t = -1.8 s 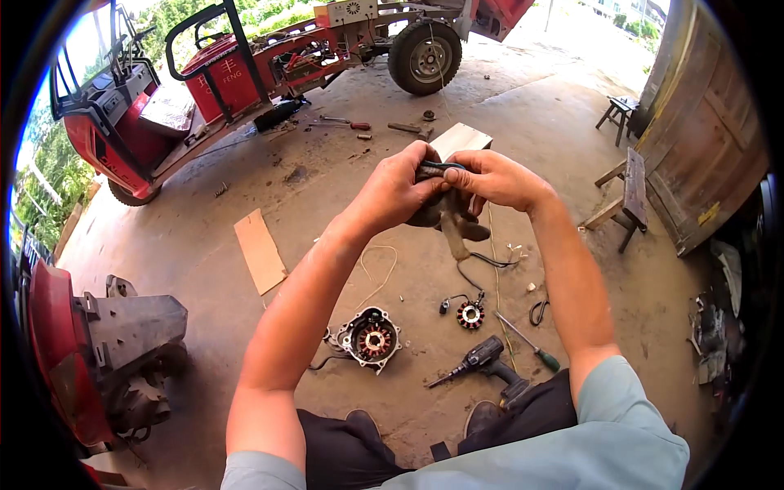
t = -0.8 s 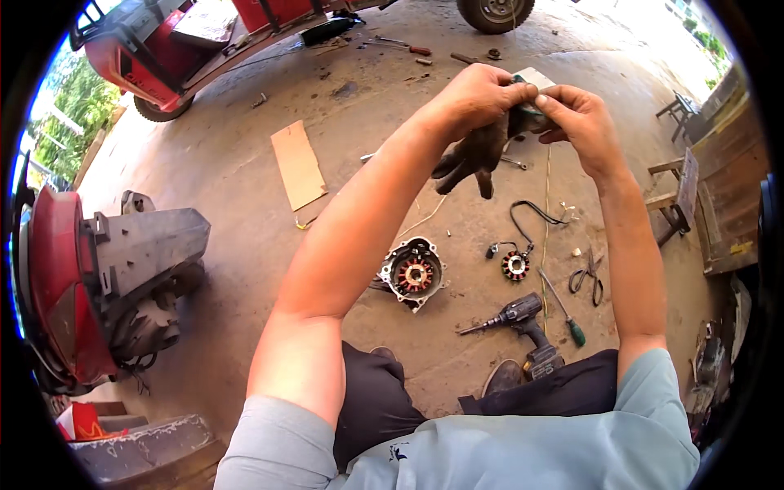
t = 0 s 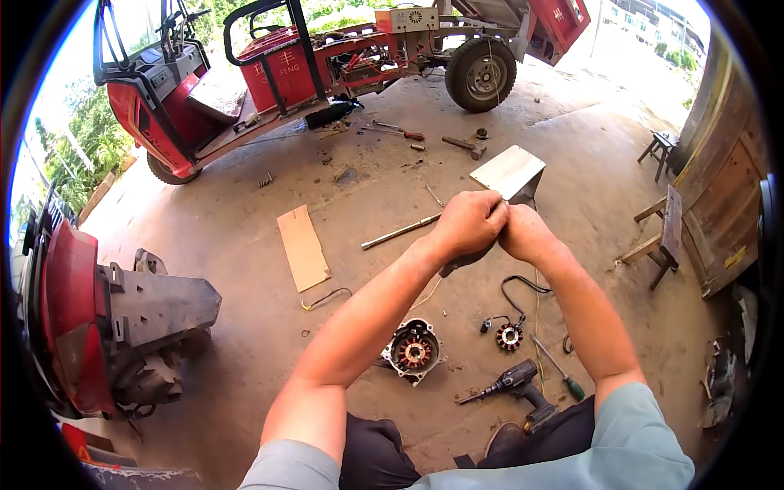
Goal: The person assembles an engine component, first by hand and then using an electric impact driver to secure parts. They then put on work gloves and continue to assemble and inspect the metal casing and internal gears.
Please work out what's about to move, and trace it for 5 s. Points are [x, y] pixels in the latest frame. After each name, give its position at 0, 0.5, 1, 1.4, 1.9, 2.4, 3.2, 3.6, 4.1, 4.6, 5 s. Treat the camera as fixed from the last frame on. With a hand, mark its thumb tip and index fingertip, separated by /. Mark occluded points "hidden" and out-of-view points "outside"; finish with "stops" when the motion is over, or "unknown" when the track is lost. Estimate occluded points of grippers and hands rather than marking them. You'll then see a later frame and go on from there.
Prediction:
left hand: [503, 205]/[495, 209] [540, 217]/[526, 212] [530, 208]/[512, 205] [567, 245]/[552, 240] [477, 159]/[477, 173] [485, 179]/[491, 161] [501, 217]/[499, 201] [464, 169]/[467, 190] [472, 183]/[473, 183] [468, 156]/[473, 159] [454, 145]/[465, 152]
right hand: [496, 228]/[495, 223] [524, 157]/[505, 155] [531, 167]/[514, 157] [551, 123]/[531, 104] [526, 155]/[526, 190] [488, 167]/[486, 180] [497, 197]/[499, 205] [480, 185]/[494, 180] [487, 176]/[495, 176] [465, 196]/[490, 191] [460, 167]/[470, 168]

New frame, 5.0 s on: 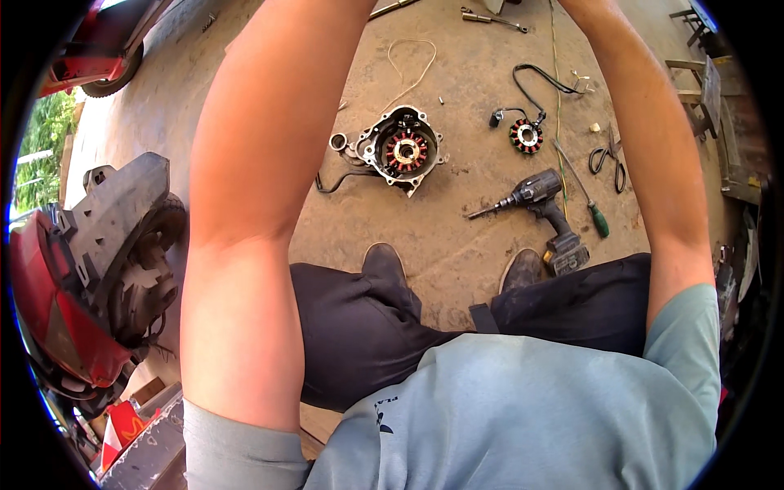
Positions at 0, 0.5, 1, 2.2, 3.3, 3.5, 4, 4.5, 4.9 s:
left hand: outside outside outside [331, 59]/[341, 62] [370, 122]/[375, 123] stops
right hand: outside outside outside [419, 114]/[425, 112] [429, 144]/[427, 138] [424, 150]/[435, 145] [428, 150]/[437, 146] [426, 152]/[437, 146] [422, 147]/[432, 141]

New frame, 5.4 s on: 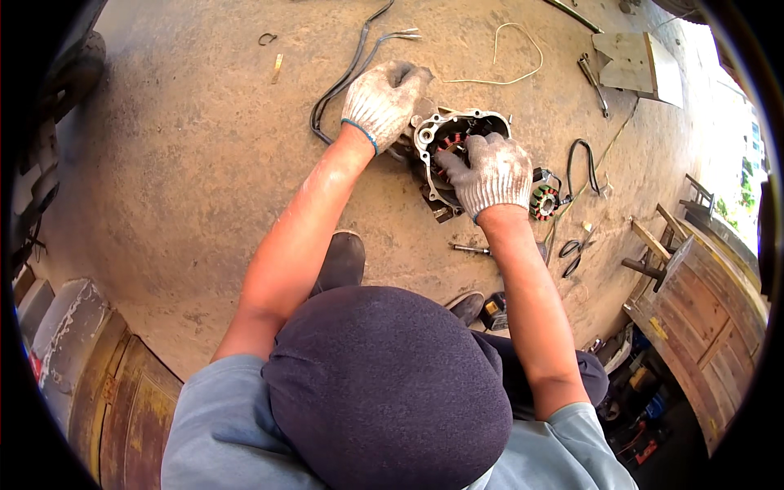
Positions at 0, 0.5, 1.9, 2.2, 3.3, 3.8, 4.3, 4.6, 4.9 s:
metal engine casing: [453, 157] [450, 160] [435, 161] [444, 160] [435, 163] [444, 163] [438, 160] stops
left hand: [427, 77]/[414, 75] [403, 82]/[404, 88] [383, 95]/[394, 85] [383, 92]/[394, 85] [375, 88]/[386, 83] [387, 85]/[395, 87] [390, 88]/[395, 90] stops
right hand: [458, 152]/[474, 155] [535, 133]/[534, 130] [462, 165]/[464, 160] [514, 142]/[514, 145] [508, 140]/[509, 139] [517, 142]/[519, 141] [466, 132]/[470, 130] [459, 131]/[463, 128] [464, 128]/[468, 125]

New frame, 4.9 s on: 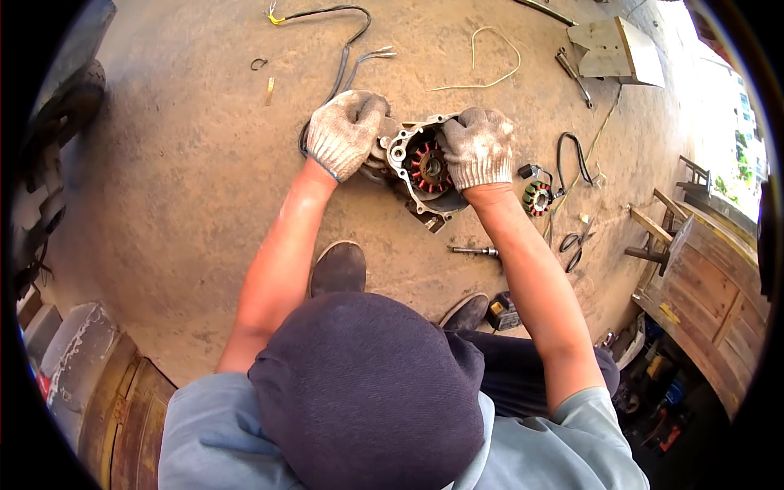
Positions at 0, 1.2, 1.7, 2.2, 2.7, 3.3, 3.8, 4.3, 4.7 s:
left hand: [378, 105]/[380, 108] [365, 102]/[372, 104] [372, 108]/[374, 103] [393, 133]/[393, 118] [394, 132]/[394, 122] [388, 129]/[385, 117] [372, 132]/[362, 117] [382, 130]/[368, 120] [382, 137]/[365, 110]
right hand: [450, 132]/[454, 130] [498, 138]/[495, 136] [492, 128]/[485, 124] [485, 146]/[472, 138] [485, 144]/[471, 136] [485, 151]/[471, 144] [484, 155]/[470, 151] [473, 174]/[463, 155] [477, 150]/[472, 142]

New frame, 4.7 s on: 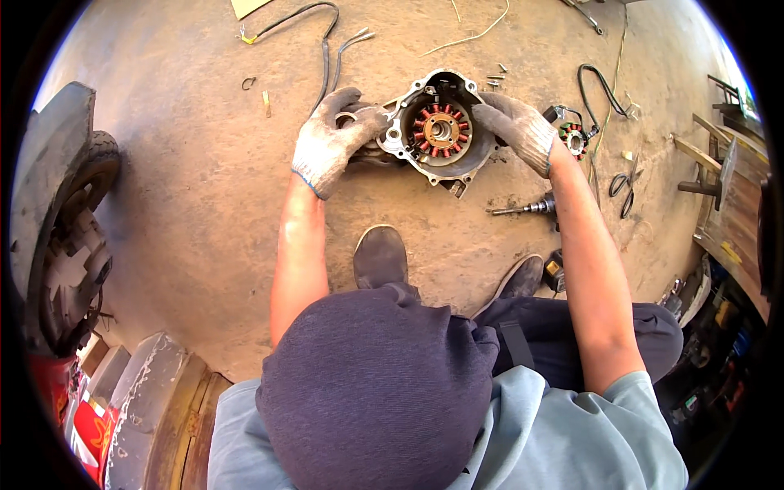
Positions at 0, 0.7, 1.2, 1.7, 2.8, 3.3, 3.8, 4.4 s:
metal engine casing: [437, 127] [421, 129] [423, 126] [431, 134] [432, 128] [436, 135] [440, 132] [441, 122]
red copper stator coil with cable: [441, 130] [423, 143] [428, 143] [437, 149] hidden hidden hidden [447, 136]
left hand: [376, 118]/[357, 96] [378, 115]/[360, 96] [364, 97]/[359, 97] [364, 89]/[360, 97] [400, 63]/[383, 69] [412, 63]/[397, 64] [415, 63]/[402, 61] [399, 58]/[387, 57]
right hand: [481, 104]/[479, 98] [443, 134]/[430, 113] [436, 136]/[428, 119] [441, 145]/[423, 123] [438, 146]/[423, 118] [435, 143]/[429, 125] [441, 142]/[435, 127] [445, 145]/[438, 133]

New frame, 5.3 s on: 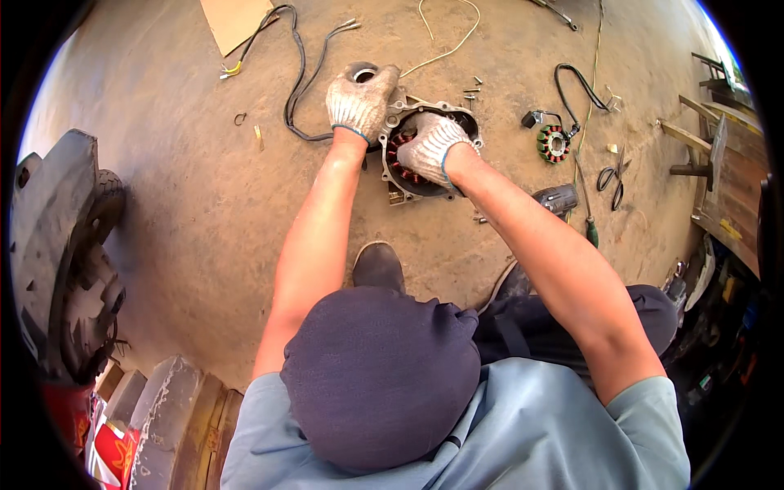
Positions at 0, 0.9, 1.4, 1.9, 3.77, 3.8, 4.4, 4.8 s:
metal engine casing: [423, 147] [350, 114] [218, 133] [226, 128] [400, 130] [411, 135] [432, 156] [438, 165]
red copper stator coil with cable: [408, 154] [622, 286] [500, 289] [382, 234] hidden hidden [288, 255] [288, 255]
left hand: [394, 73]/[381, 77] [302, 37]/[293, 44] [139, 102]/[140, 109] [123, 94]/[132, 102] [322, 51]/[340, 74] [337, 60]/[351, 83] [401, 70]/[389, 91] [439, 91]/[397, 87]
right hand: [399, 145]/[404, 142] [625, 285]/[629, 259] [506, 283]/[504, 268] [408, 226]/[392, 214] [381, 264]/[372, 239] [403, 260]/[398, 242] [468, 164]/[467, 154] [467, 189]/[465, 177]

